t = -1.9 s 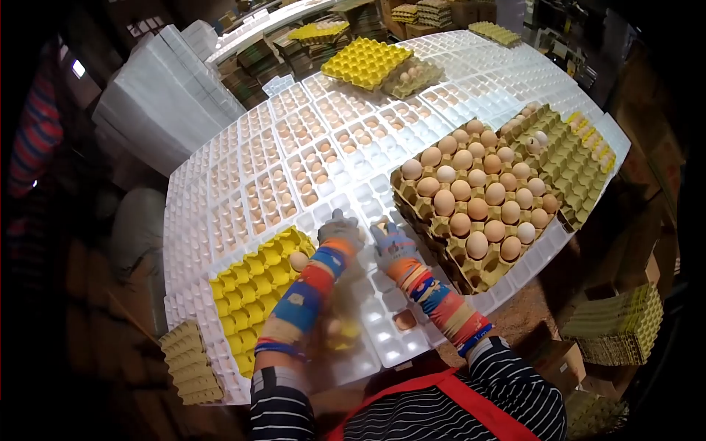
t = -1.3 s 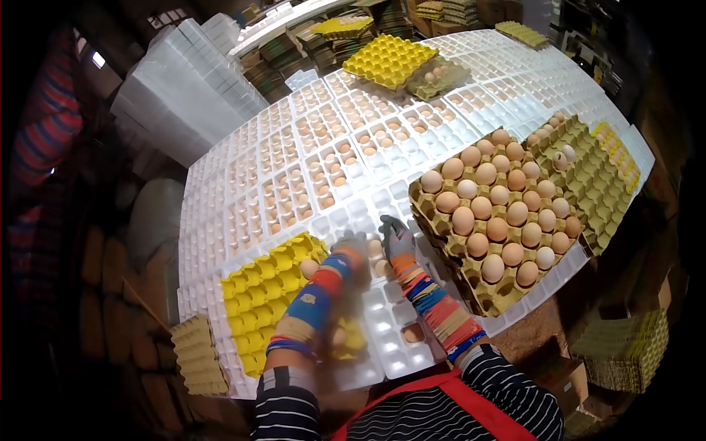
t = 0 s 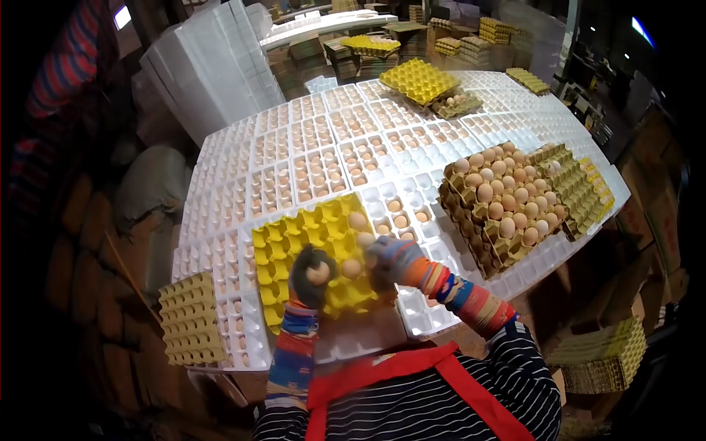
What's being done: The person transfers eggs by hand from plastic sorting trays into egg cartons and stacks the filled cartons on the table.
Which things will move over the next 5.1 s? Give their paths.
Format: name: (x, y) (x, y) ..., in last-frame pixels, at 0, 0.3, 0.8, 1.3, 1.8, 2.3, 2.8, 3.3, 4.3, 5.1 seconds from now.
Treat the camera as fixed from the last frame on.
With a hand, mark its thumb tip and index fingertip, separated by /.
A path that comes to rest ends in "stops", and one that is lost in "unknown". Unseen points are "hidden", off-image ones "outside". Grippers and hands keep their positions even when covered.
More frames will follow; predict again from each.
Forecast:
yellow egg tray: (314, 258) (314, 258) (314, 258) (314, 258) (314, 258) (314, 258) (205, 298) (189, 320) stops
handful of brown eggs: (319, 272) (347, 263) (355, 220) (402, 243) hidden hidden hidden hidden hidden hidden
handful of brown eggs: (373, 258) (369, 241) (428, 252) hidden hidden hidden hidden hidden hidden hidden
handful of brown eggs: hidden hidden hidden hidden hidden hidden (294, 320) (294, 320) (260, 310) (276, 273)
left hand: (317, 256)/(323, 255) (349, 265)/(347, 246) (357, 225)/(349, 211) (410, 252)/(408, 247) (428, 276)/(427, 262) (286, 296)/(260, 289) (195, 357)/(192, 351) (192, 365)/(192, 366) (272, 311)/(271, 304) (288, 286)/(285, 271)
right hand: (377, 267)/(372, 251) (374, 253)/(369, 232) (428, 262)/(430, 241) (430, 231)/(431, 215) (447, 235)/(447, 222) (396, 270)/(397, 256) (246, 290)/(234, 265) (307, 301)/(304, 282) (306, 297)/(309, 288) (297, 283)/(297, 269)

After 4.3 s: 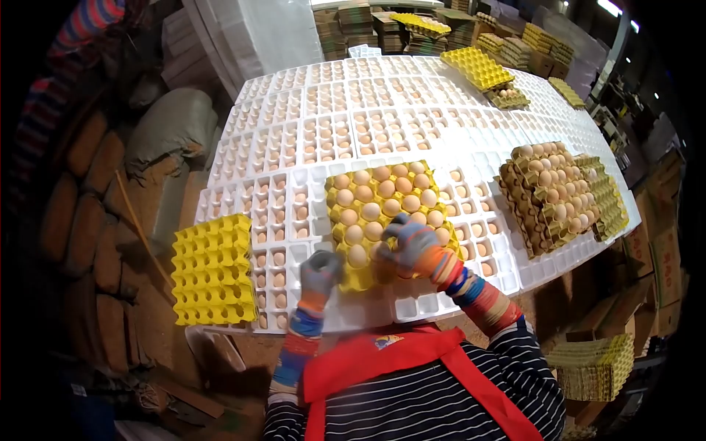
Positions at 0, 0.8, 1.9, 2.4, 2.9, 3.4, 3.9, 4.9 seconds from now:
handful of brown eggs: (321, 262) (339, 223) (280, 289) hidden hidden hidden hidden hidden
handful of brown eggs: hidden hidden (348, 216) (348, 216) (317, 203) (340, 197) (326, 177) (325, 315)
pale egg: (371, 211) (371, 211) (371, 211) (371, 211) (379, 204) (390, 180) (368, 177) hidden
left hand: (338, 265)/(338, 256) (354, 238)/(352, 222) (285, 284)/(277, 276) (295, 258)/(290, 248) (320, 202)/(318, 194) (343, 197)/(336, 181) (345, 186)/(336, 172) (330, 318)/(319, 301)
right hand: (385, 250)/(387, 241) (372, 234)/(373, 220) (315, 277)/(312, 273) (328, 257)/(323, 247) (381, 197)/(378, 188) (390, 178)/(381, 177) (371, 178)/(364, 166) (362, 317)/(346, 298)

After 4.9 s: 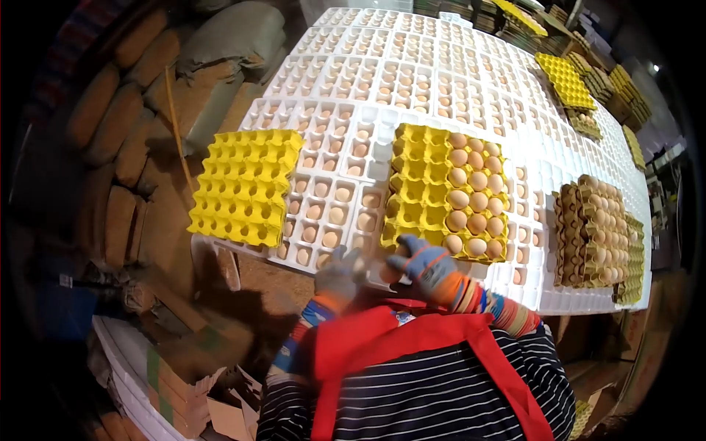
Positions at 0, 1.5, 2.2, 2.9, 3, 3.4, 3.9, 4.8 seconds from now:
handful of brown eggs: hidden (456, 246) (441, 218) (479, 222) (479, 222) (489, 285) hidden hidden
handful of brown eggs: hidden hidden hidden hidden hidden (498, 228) (504, 228) (541, 312)
left hand: (358, 269)/(353, 248) (444, 262)/(456, 230) (457, 220)/(455, 211) (480, 238)/(486, 215) (482, 236)/(486, 215) (487, 304)/(498, 289) (486, 303)/(487, 291) (550, 283)/(557, 279)
right hand: (397, 281)/(389, 256) (483, 253)/(492, 234) (518, 253)/(516, 246) (501, 233)/(505, 223) (500, 228)/(504, 220) (499, 242)/(509, 230) (505, 232)/(512, 226) (548, 312)/(550, 304)

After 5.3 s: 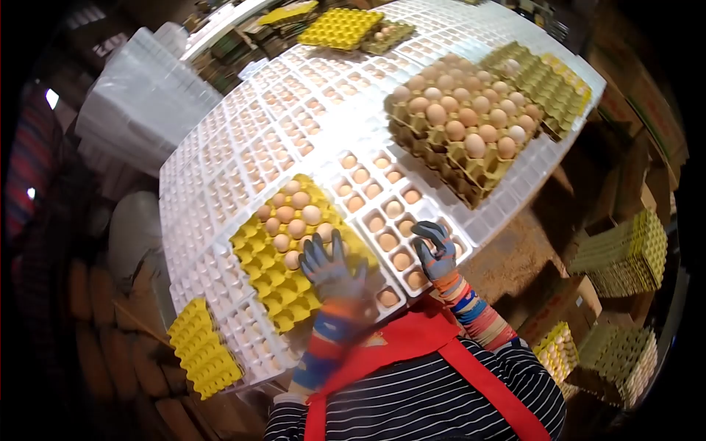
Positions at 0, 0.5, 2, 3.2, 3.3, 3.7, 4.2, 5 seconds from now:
handful of brown eggs: (292, 260) (272, 281) (301, 273) (469, 232) (473, 231) hidden hidden hidden
handful of brown eggs: hidden (308, 215) (326, 213) (503, 211) hidden hidden hidden hidden
left hand: (364, 258)/(351, 234) (271, 268)/(268, 264) (302, 285)/(286, 267) (483, 235)/(479, 214) (487, 235)/(486, 214) (515, 203)/(520, 189) (516, 220)/(522, 204) (305, 237)/(292, 218)
right hand: (416, 241)/(416, 229) (324, 242)/(312, 231) (335, 230)/(334, 202) (498, 212)/(500, 197) (503, 205)/(505, 191) (539, 218)/(537, 211) (542, 226)/(537, 220) (298, 213)/(291, 199)

